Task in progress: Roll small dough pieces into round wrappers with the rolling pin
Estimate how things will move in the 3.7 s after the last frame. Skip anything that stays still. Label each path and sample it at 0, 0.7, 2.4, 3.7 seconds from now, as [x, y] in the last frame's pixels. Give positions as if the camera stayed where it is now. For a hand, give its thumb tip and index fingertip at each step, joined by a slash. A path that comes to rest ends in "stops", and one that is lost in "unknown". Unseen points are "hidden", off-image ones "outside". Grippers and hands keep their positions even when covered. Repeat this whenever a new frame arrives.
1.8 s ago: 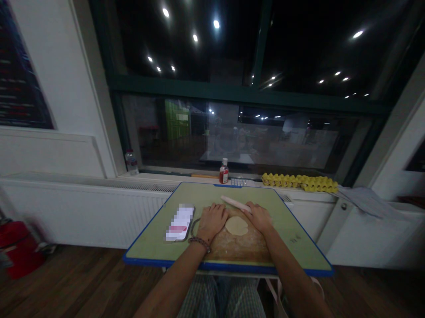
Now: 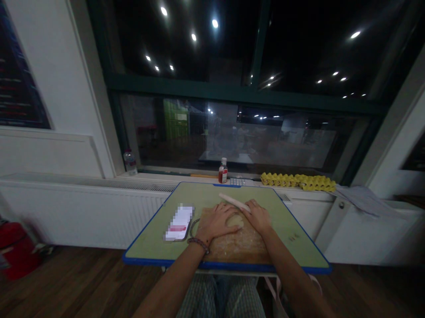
wooden rolling pin: [238, 204] [235, 214] [235, 217] [236, 226]
left hand: [241, 227]/[240, 213] [227, 209]/[225, 206] unknown
right hand: [242, 208]/[245, 207] [242, 207]/[241, 206] [244, 211]/[243, 210] [248, 223]/[248, 215]

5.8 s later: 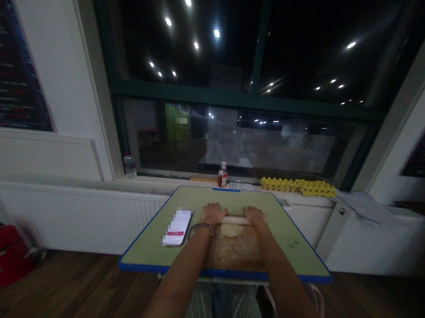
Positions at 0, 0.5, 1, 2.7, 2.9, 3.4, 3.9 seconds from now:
right hand: [245, 209]/[247, 211] [244, 210]/[244, 212] [244, 209]/[244, 211] [245, 208]/[245, 211] [246, 207]/[247, 211] [247, 206]/[247, 210] [252, 201]/[246, 204]

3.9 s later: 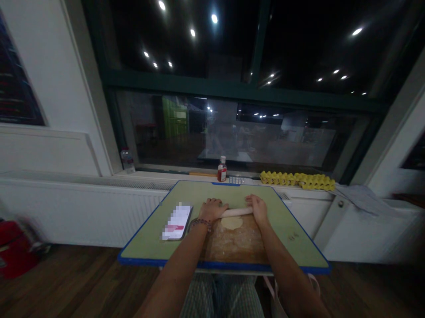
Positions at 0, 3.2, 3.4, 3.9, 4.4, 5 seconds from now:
wooden rolling pin: [234, 212] [233, 220] [232, 218] [232, 219] [234, 219] [233, 223]
right hand: [252, 195]/[246, 199] [248, 205]/[245, 200] [250, 209]/[246, 201] [250, 214]/[245, 205] [249, 206]/[246, 199] [252, 218]/[246, 209]

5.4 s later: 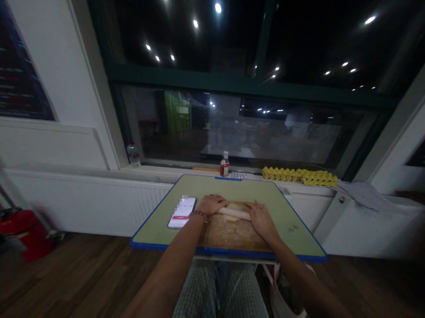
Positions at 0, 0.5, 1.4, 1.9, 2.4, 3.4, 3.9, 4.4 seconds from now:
right hand: [252, 209]/[245, 203] [254, 205]/[245, 204] [248, 212]/[243, 207] [253, 202]/[244, 202] [260, 201]/[249, 198] [244, 210]/[244, 202] [245, 212]/[243, 204] [264, 205]/[269, 195]

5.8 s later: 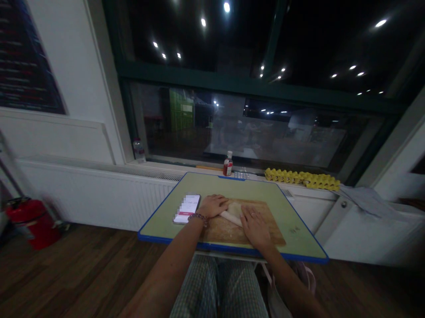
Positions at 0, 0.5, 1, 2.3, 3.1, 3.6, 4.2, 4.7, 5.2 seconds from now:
wooden rolling pin: [233, 220] [237, 218] [242, 199] [245, 193] [245, 197] stops
left hand: [228, 206]/[230, 201] [231, 206]/[230, 199] [222, 191]/[221, 182] [242, 219]/[242, 208] [243, 214]/[240, 215] [243, 217]/[238, 207] [235, 205]/[237, 205] [234, 202]/[237, 206] [237, 211]/[238, 205]
right hand: [242, 218]/[241, 208] [240, 224]/[243, 207] [254, 206]/[253, 199] [255, 200]/[255, 200] [253, 206]/[256, 204] stops

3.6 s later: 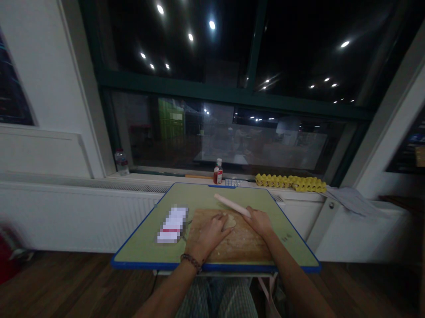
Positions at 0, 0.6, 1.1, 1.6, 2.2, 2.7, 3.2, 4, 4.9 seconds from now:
wooden rolling pin: [236, 208] [237, 206] [236, 207] [237, 206] [237, 207] [233, 209] [232, 220] stops
left hand: [233, 228]/[229, 218] [225, 216]/[227, 216] [223, 213]/[227, 218] [228, 222]/[229, 216] [219, 215]/[222, 211] [214, 215]/[217, 207] [215, 213]/[216, 203] [213, 212]/[215, 204] [231, 227]/[222, 222]
right hand: [244, 216]/[247, 213] [245, 215]/[248, 213] [246, 215]/[248, 213] [246, 215]/[248, 213] [246, 215]/[248, 213] [245, 217]/[246, 215] [242, 223]/[242, 218] stops

